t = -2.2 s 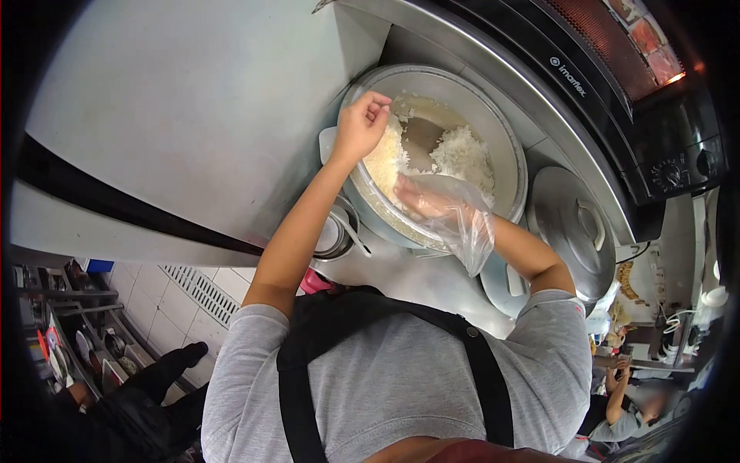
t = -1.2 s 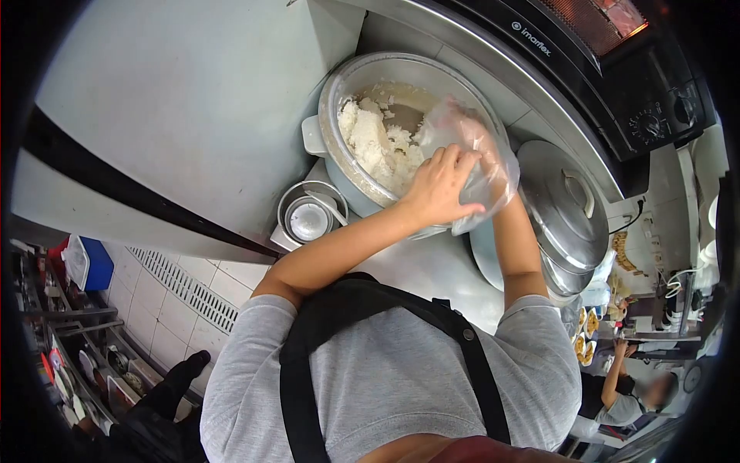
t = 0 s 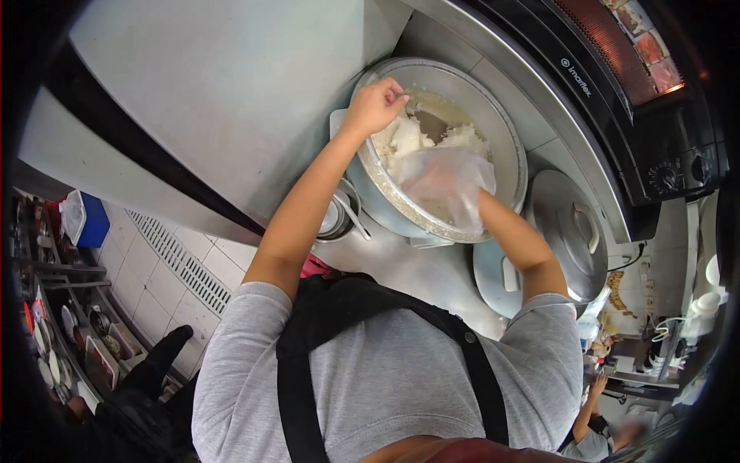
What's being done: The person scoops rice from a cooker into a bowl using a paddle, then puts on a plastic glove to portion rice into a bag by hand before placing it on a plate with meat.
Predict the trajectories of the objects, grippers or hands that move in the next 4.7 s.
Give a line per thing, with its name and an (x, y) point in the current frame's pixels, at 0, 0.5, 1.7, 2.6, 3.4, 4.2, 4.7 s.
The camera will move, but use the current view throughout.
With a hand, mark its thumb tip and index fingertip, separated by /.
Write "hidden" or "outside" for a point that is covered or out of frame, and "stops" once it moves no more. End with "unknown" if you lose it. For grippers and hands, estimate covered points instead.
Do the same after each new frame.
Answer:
cooked white rice: (428, 150) (418, 172) (414, 174) (421, 168) (422, 167) (416, 167) (428, 175)
right hand: (412, 176)/(414, 169) (448, 167)/(451, 161) (416, 159)/(413, 158) (436, 123)/(426, 123) (443, 140)/(435, 140) (421, 99)/(422, 101) (412, 124)/(407, 124)

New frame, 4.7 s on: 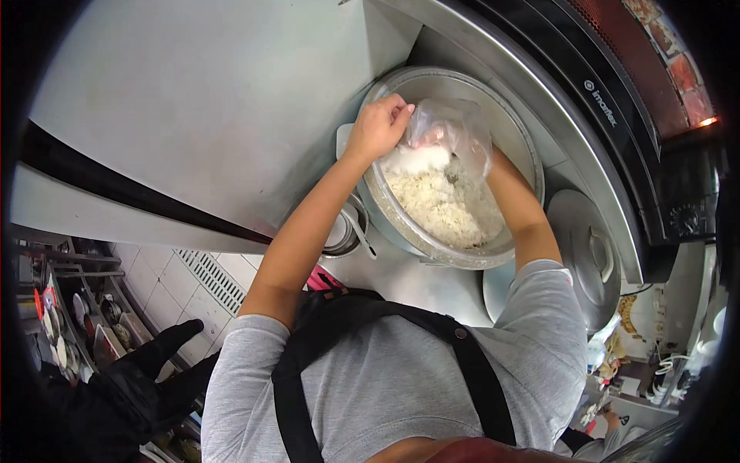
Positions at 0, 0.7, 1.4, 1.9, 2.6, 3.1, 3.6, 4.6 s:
right hand: (423, 141)/(417, 139) (410, 180)/(409, 173) (535, 153)/(533, 145) (442, 160)/(441, 156) (458, 194)/(455, 188) (472, 162)/(465, 158) (492, 144)/(495, 136) (399, 155)/(400, 149)

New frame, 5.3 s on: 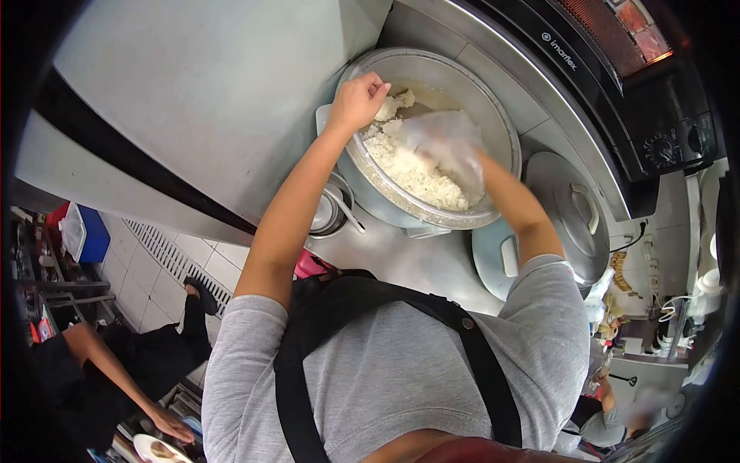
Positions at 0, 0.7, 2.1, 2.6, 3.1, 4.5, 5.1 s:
cooked white rice: (412, 162) (419, 142) (418, 173) (412, 149) (417, 162) (421, 170) (427, 162)
right hand: (422, 153)/(424, 151) (403, 180)/(397, 169) (401, 136)/(400, 118) (408, 172)/(407, 156) (426, 131)/(424, 106) (363, 132)/(363, 121) (474, 102)/(466, 83)

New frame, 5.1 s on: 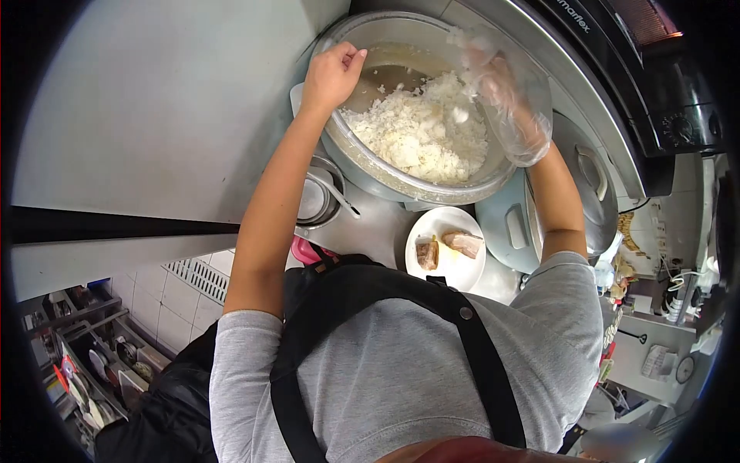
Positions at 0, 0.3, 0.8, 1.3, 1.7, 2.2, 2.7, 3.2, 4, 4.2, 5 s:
cooked white rice: (419, 133) (422, 130) (408, 138) (409, 142) (414, 139) (409, 135) (397, 130) (397, 133) (404, 134) (406, 136) (420, 139)
right hand: (465, 65)/(454, 44) (478, 75)/(475, 65) (447, 81)/(450, 74) (431, 81)/(429, 69) (446, 111)/(446, 97) (436, 140)/(435, 124) (416, 163)/(419, 145) (408, 144)/(400, 128) (439, 160)/(443, 146) (439, 152)/(440, 133) (542, 98)/(532, 87)

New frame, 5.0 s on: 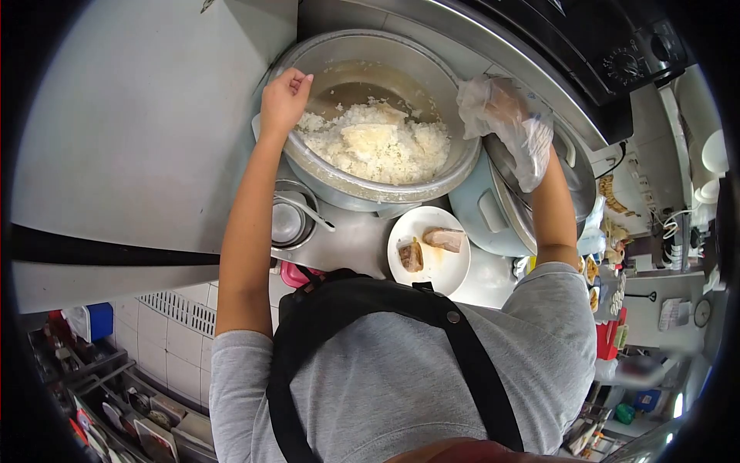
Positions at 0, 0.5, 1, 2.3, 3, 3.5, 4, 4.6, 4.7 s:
cooked white rice: (375, 144) (375, 144) (374, 144) (391, 155) (367, 145) (350, 135) (369, 147) stops
right hand: (482, 79)/(473, 72) (430, 98)/(428, 98) (410, 131)/(405, 110) (429, 125)/(418, 113) (386, 114)/(383, 99) (346, 145)/(341, 124) (403, 108)/(387, 98) (372, 114)/(372, 98) (363, 108)/(362, 95)

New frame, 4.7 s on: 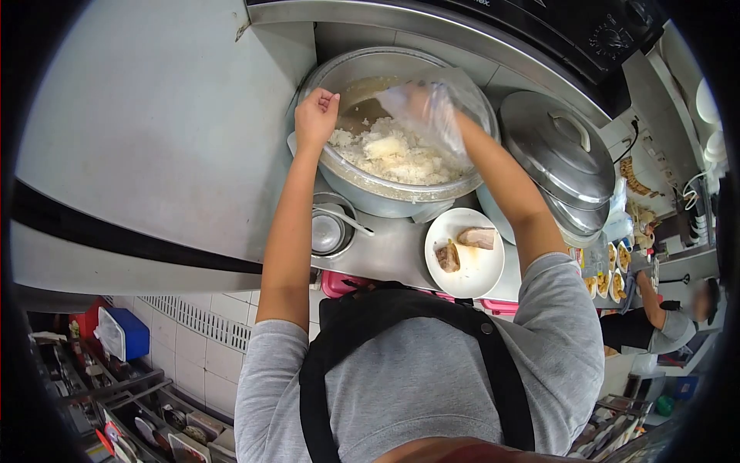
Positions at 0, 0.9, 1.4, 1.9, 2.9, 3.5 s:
cooked white rice: (395, 153) (396, 154) (377, 147) (396, 154) stops
right hand: (389, 119)/(385, 107) (399, 110)/(384, 113) (400, 166)/(391, 160) (409, 117)/(403, 105) (326, 129)/(326, 127) (413, 130)/(409, 119)

